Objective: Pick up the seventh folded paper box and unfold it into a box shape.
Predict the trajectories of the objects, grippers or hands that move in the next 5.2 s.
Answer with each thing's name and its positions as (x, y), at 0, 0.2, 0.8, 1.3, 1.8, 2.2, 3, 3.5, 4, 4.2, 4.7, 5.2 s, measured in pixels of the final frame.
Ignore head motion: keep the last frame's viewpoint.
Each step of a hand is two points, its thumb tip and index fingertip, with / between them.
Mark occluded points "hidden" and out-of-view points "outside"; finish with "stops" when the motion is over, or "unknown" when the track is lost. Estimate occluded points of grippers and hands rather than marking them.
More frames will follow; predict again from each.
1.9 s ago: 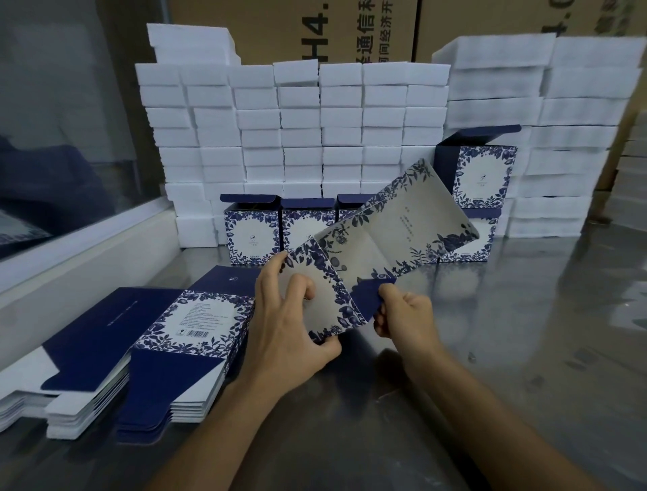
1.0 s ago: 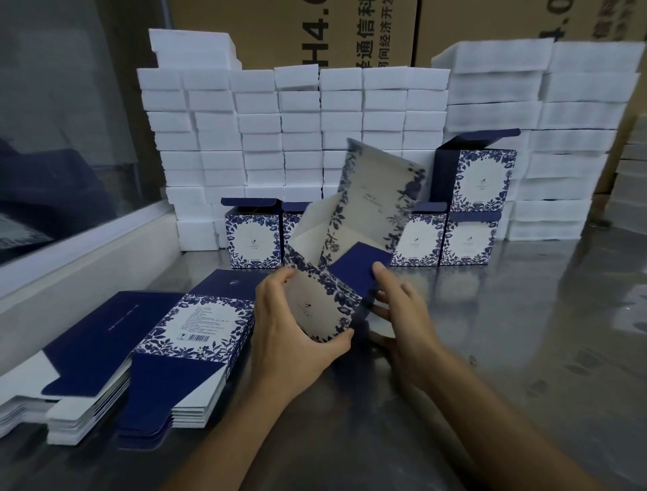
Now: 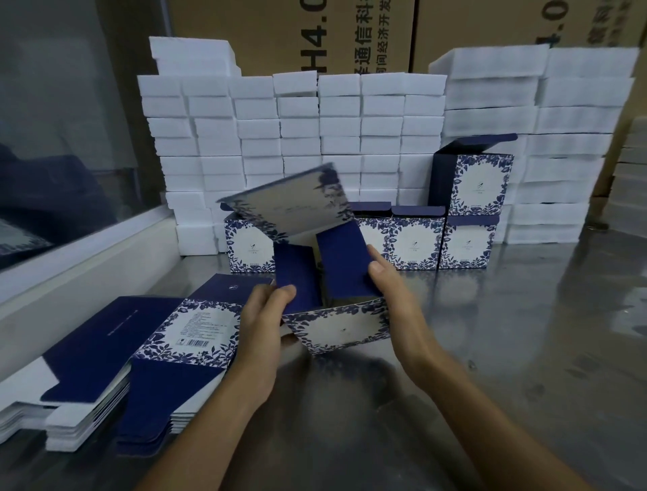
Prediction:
navy floral paper box: (330, 286) (327, 278) (323, 290) (326, 292) (327, 294) (331, 289) (337, 303) (329, 306) (338, 314) stops
left hand: (296, 288)/(294, 296) (296, 291)/(290, 325) (276, 288)/(272, 333) (265, 288)/(270, 328) (260, 296)/(270, 311) (278, 277)/(275, 266) (276, 279)/(309, 278) (310, 283)/(287, 286) (285, 280)/(296, 298) (296, 285)/(294, 274) (308, 290)/(311, 269) (309, 288)/(314, 272)
right hand: (367, 267)/(361, 243) (358, 275)/(368, 237) (352, 285)/(355, 251) (365, 270)/(361, 252) (369, 266)/(359, 255) (390, 261)/(375, 263) (390, 261)/(351, 271) (385, 272)/(365, 291) (382, 261)/(346, 259) (371, 266)/(384, 243) (327, 296)/(319, 280) (349, 288)/(355, 279)

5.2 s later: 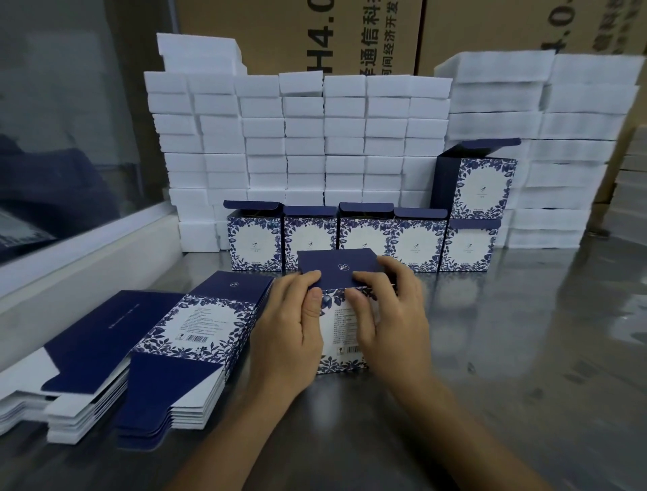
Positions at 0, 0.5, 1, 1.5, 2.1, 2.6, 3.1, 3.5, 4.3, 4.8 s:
navy floral paper box: (341, 309) (344, 310) (339, 313) (343, 310) (344, 314) (347, 312) (345, 310) (343, 304) (388, 248) (437, 178)
left hand: (312, 287)/(317, 272) (310, 287)/(316, 270) (284, 278)/(303, 271) (318, 289)/(300, 251) (298, 284)/(297, 258) (322, 293)/(324, 278) (314, 290)/(317, 277) (321, 300)/(316, 270) (321, 313)/(317, 327) (322, 296)/(315, 310)
right hand: (352, 288)/(358, 279) (377, 281)/(380, 280) (382, 276)/(399, 248) (389, 261)/(371, 275) (325, 298)/(336, 285) (334, 290)/(337, 277) (351, 289)/(357, 277) (374, 283)/(375, 268) (364, 287)/(448, 227) (408, 207)/(478, 164)

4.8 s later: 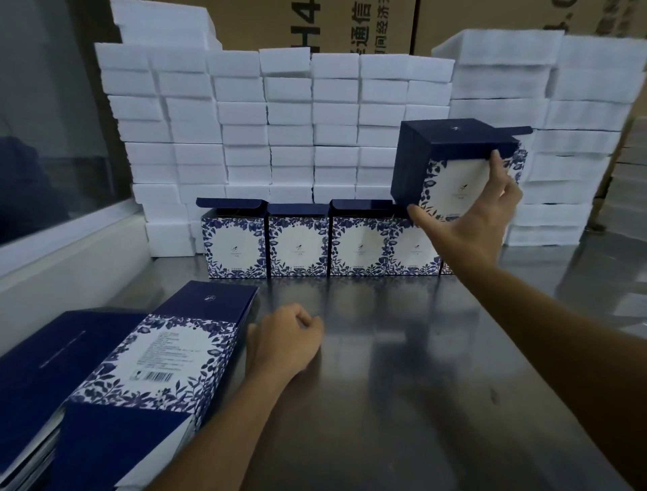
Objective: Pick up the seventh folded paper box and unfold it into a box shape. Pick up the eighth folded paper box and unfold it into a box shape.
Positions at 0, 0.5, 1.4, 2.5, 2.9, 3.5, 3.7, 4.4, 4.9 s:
navy floral paper box: (450, 170) (425, 176) (430, 177) stops
navy floral paper box: (109, 366) (109, 366) (109, 366) (170, 334) (244, 315) (355, 291) (355, 298) (371, 306) (353, 303)
left hand: (316, 309)/(308, 326) (318, 303)/(311, 318) (331, 318)/(322, 328) (262, 304)/(213, 271) (349, 290)/(293, 233) (300, 299)/(272, 273) (312, 313)/(271, 267) (262, 265)/(295, 277) (204, 258)/(274, 249)
right hand: (414, 204)/(495, 154) (401, 216)/(432, 193) (390, 322)/(393, 317) (358, 335)/(358, 331) (315, 344)/(315, 332) (417, 300)/(417, 284) (422, 305)/(434, 286) (436, 315)/(432, 311) (436, 289)/(441, 299)

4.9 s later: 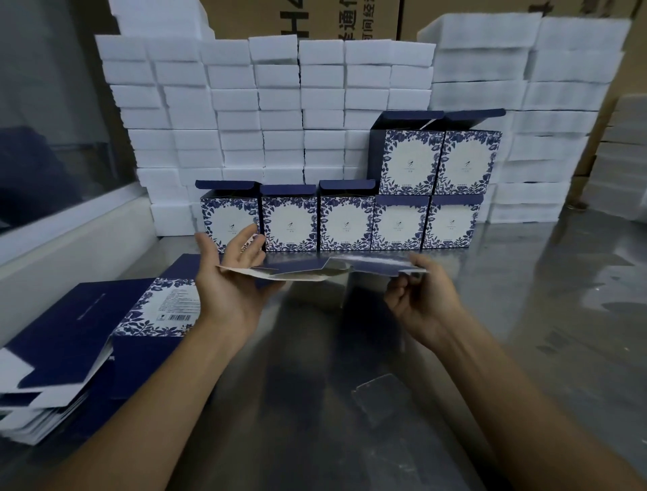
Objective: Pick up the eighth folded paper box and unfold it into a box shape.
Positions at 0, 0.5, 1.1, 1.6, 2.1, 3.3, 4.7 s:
navy floral paper box: (326, 266) (341, 241) (347, 254) (307, 254) (308, 253) (305, 253) (321, 243)
left hand: (201, 230)/(261, 223) (252, 231)/(301, 236) (261, 240)/(286, 252) (261, 234)/(313, 236) (295, 254)/(296, 245) (252, 250)/(265, 280) (311, 287)/(322, 303)
right hand: (403, 257)/(404, 265) (367, 245)/(396, 212) (388, 251)/(422, 221) (317, 283)/(330, 230) (348, 264)/(336, 233) (390, 277)/(368, 255) (325, 289)/(332, 324)

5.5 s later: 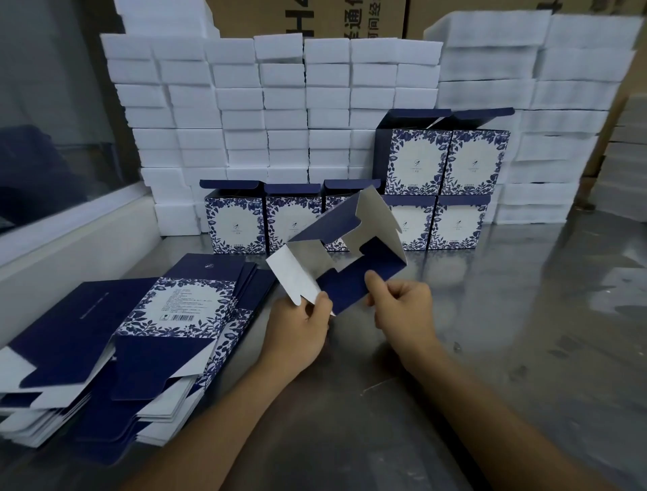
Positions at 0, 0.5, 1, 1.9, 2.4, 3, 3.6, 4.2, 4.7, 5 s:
navy floral paper box: (339, 253) (345, 255) (343, 274) (337, 275) (336, 275) (338, 272) (338, 277) (337, 282) (341, 277) (345, 274)
left hand: (322, 292)/(324, 320) (323, 301)/(319, 323) (333, 295)/(315, 243) (326, 267)/(313, 266) (326, 267)/(313, 265) (324, 282)/(326, 252) (304, 269)/(295, 292) (306, 270)/(293, 286) (315, 291)/(295, 324) (319, 304)/(302, 324)
right hand: (369, 271)/(367, 308) (396, 270)/(398, 303) (400, 250)/(382, 246) (382, 262)/(382, 264) (364, 284)/(379, 295) (365, 273)/(382, 230) (374, 246)/(379, 274) (383, 250)/(380, 268) (384, 248)/(380, 261) (389, 246)/(383, 257)

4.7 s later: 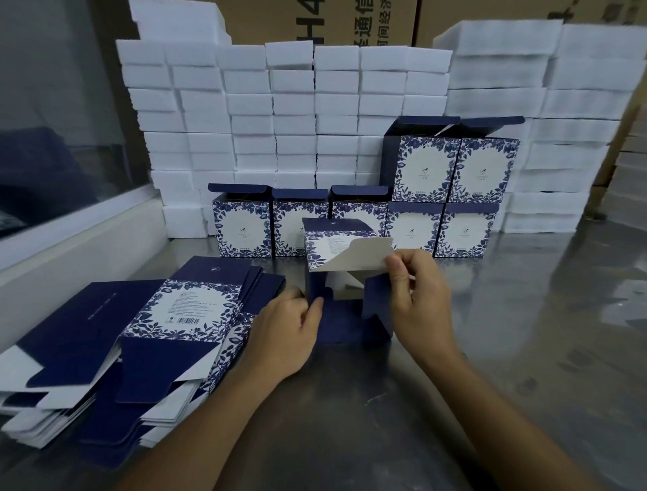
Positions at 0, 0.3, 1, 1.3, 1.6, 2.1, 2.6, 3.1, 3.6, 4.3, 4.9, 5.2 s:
navy floral paper box: (348, 283) (351, 280) (345, 290) (343, 288) (344, 286) (342, 284) (344, 281) (343, 284) (343, 267) (335, 273) (336, 263) (348, 264)
left hand: (321, 297)/(300, 330) (325, 310)/(307, 330) (316, 280)/(309, 260) (322, 279)/(317, 268) (331, 275)/(325, 277) (316, 276)/(311, 269) (338, 305)/(306, 251) (334, 302)/(296, 250) (294, 269)/(300, 255) (330, 289)/(301, 263) (351, 320)/(283, 244) (351, 330)/(301, 240)
right hand: (392, 255)/(387, 268) (396, 252)/(390, 264) (388, 277)/(370, 264) (341, 280)/(339, 267) (346, 279)/(337, 273) (357, 275)/(356, 265) (372, 277)/(382, 254) (349, 294)/(373, 259) (391, 269)/(383, 263) (360, 276)/(351, 273) (394, 264)/(393, 272) (411, 260)/(396, 297)

